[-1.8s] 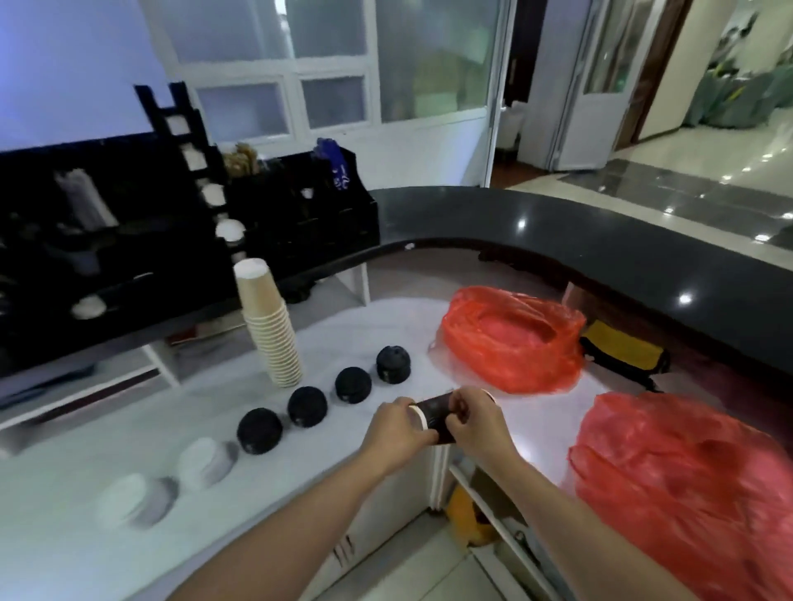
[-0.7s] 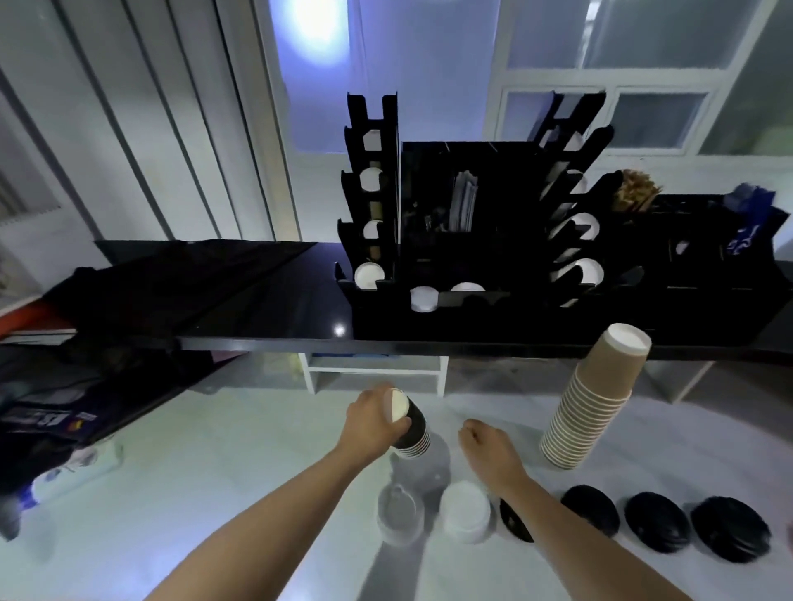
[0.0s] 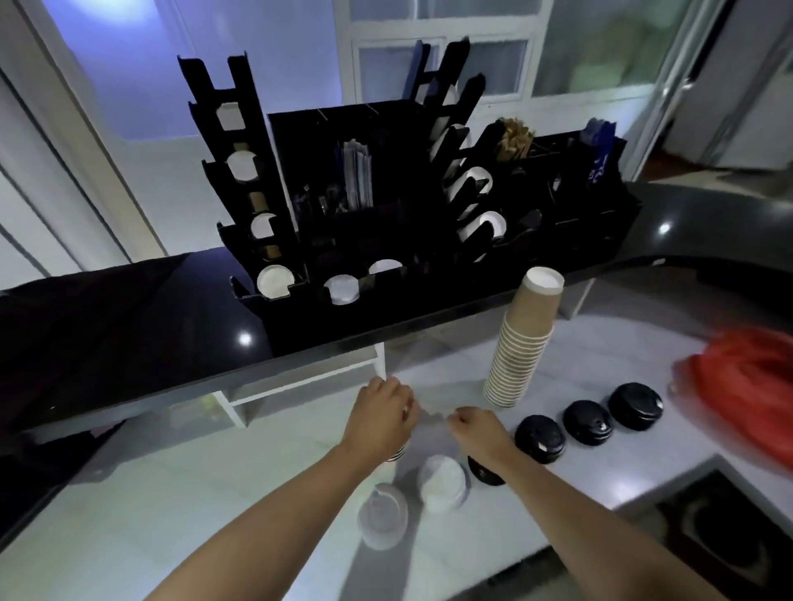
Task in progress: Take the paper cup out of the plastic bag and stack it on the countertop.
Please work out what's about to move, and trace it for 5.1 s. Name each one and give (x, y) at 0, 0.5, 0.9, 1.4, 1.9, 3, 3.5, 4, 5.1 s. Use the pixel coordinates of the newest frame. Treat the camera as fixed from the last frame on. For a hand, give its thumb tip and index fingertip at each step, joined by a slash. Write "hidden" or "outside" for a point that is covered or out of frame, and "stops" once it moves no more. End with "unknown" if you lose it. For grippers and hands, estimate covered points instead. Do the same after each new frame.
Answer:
stack of black paper cups: (396, 444) (385, 423) stops
left hand: (413, 403)/(406, 408) (578, 464)/(561, 471) outside outside outside outside outside outside outside
right hand: (452, 419)/(464, 435) (662, 493)/(664, 509) outside outside outside outside outside outside outside

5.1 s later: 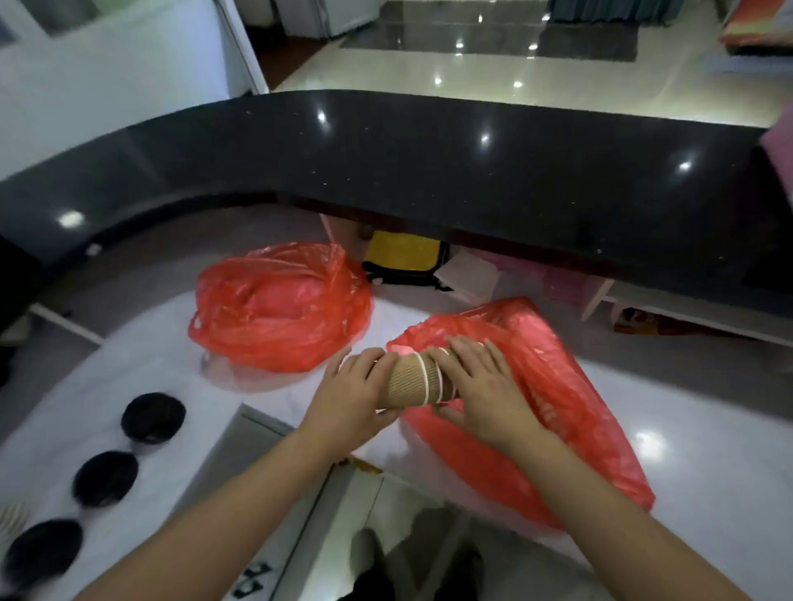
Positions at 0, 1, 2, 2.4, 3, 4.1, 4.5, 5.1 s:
short stack of brown ribbed paper cups: (415, 379) outside outside outside outside outside outside outside
left hand: (401, 409)/(395, 358) outside outside outside outside outside outside outside
right hand: (432, 409)/(432, 351) outside outside outside outside outside outside (6, 540)/(23, 566)

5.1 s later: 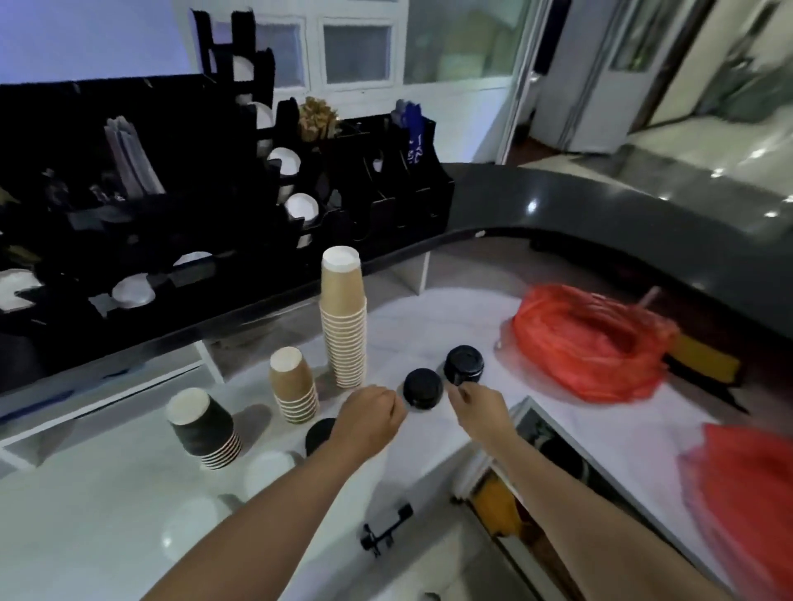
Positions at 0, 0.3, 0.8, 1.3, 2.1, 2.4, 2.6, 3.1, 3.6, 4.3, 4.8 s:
red plastic bag: (746, 502) (746, 502) (746, 502) outside outside outside outside outside outside outside outside
left hand: (395, 399)/(383, 418) (516, 417)/(506, 430) (774, 482)/(782, 485) outside outside outside (772, 454)/(772, 461) outside (710, 496)/(706, 478) (708, 467)/(731, 454) (725, 424)/(745, 428)
right hand: (453, 389)/(465, 413) (628, 435)/(643, 452) outside outside outside outside outside outside outside outside/(776, 476) outside

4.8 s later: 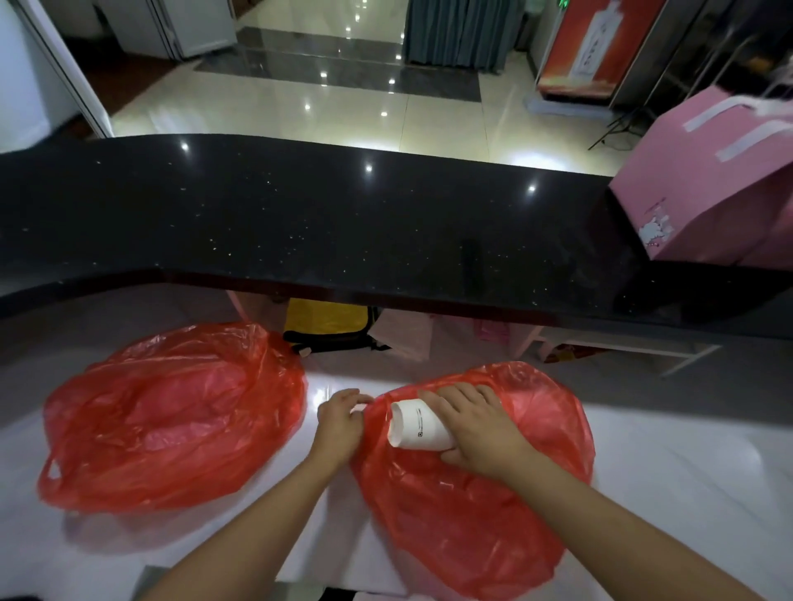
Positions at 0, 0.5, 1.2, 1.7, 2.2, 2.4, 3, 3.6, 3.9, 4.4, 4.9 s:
tall stack of white paper cups: (439, 423) (446, 397) (432, 380) (383, 375) (336, 382) (312, 393) (170, 554) outside outside outside outside
red plastic bag: (477, 477) (482, 476) (426, 443) (452, 433) (454, 459) (454, 459) (454, 459) (454, 459) hidden hidden hidden
left hand: (354, 414)/(372, 399) (430, 439)/(413, 360) (380, 382)/(363, 342) (296, 381)/(287, 348) (239, 397)/(230, 359) (197, 424)/(188, 387) outside outside unknown
right hand: (444, 458)/(424, 395) (452, 433)/(443, 363) (523, 424)/(526, 376) (569, 398)/(559, 396) (461, 354)/(464, 343) (439, 358)/(443, 341) (282, 415)/(270, 419) outside outside outside outside

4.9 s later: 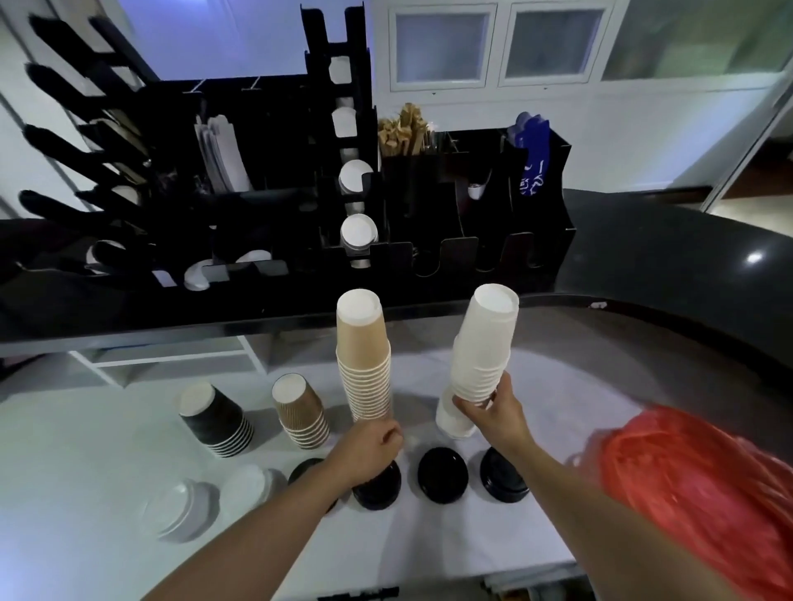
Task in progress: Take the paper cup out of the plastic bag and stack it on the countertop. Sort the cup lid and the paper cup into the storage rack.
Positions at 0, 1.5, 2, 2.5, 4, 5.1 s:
stack of translucent white cup lids: (178, 509) (178, 509) (178, 509) (176, 506) (195, 243) (204, 261)
left hand: (395, 435)/(397, 448) (225, 532)/(242, 513) (116, 544)/(138, 522) (77, 555)/(98, 544) (90, 291)/(99, 249) (90, 295)/(99, 246)
right hand: (454, 400)/(484, 365) (325, 493)/(339, 510) (191, 499)/(198, 509) (144, 553)/(166, 499) (164, 276)/(170, 230) (183, 282)/(179, 241)

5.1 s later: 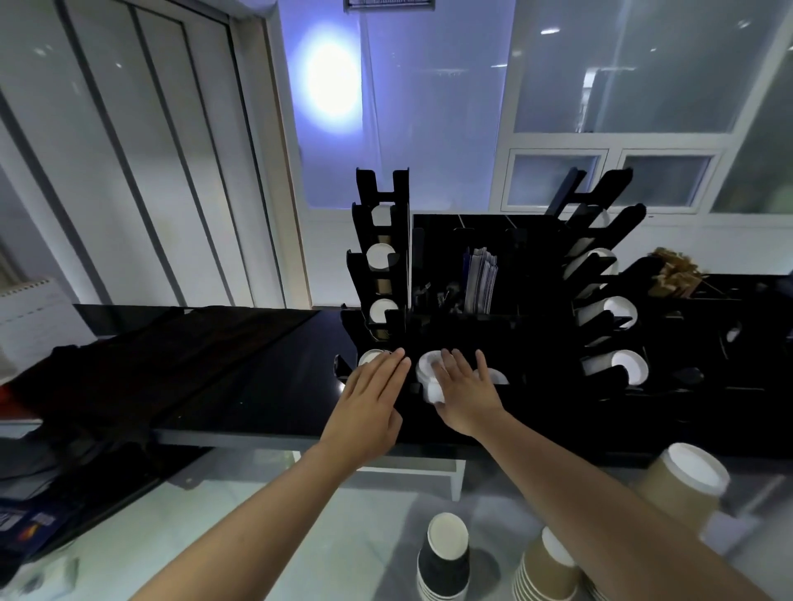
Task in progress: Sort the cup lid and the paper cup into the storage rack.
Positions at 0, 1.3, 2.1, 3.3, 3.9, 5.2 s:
stack of white cup lids: hidden outside (514, 478) (485, 368) stops
left hand: (389, 409)/(402, 361) outside (448, 531)/(461, 500) (448, 404)/(445, 356) (469, 398)/(468, 371) outside
right hand: (435, 397)/(434, 355) outside (498, 523)/(521, 461) (480, 374)/(485, 357) (504, 382)/(498, 372) outside

